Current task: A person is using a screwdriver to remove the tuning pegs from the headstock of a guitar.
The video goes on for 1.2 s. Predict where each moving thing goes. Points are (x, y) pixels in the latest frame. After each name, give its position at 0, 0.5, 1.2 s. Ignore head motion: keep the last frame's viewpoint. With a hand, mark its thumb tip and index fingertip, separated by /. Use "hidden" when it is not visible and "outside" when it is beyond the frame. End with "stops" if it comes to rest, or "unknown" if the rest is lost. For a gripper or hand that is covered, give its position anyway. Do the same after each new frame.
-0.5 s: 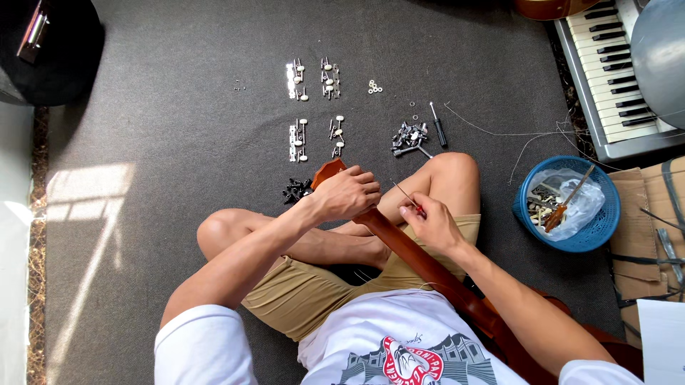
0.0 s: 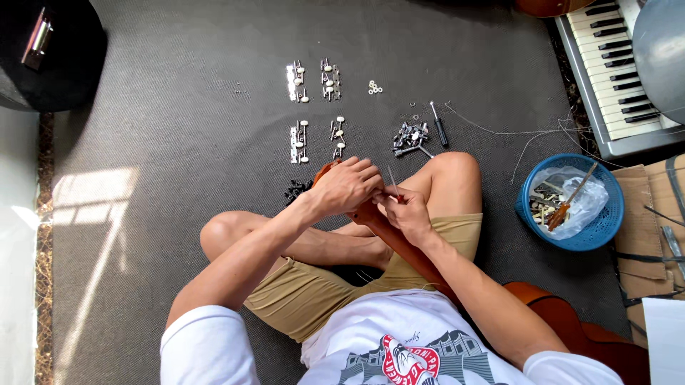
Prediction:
small red-handled screwdriver: (398, 192) (414, 141) (409, 123)
left hand: (380, 189)/(373, 184) (387, 150)/(386, 146) (339, 123)/(334, 126)
right hand: (377, 195)/(374, 189) (394, 144)/(386, 140) (400, 129)/(395, 133)

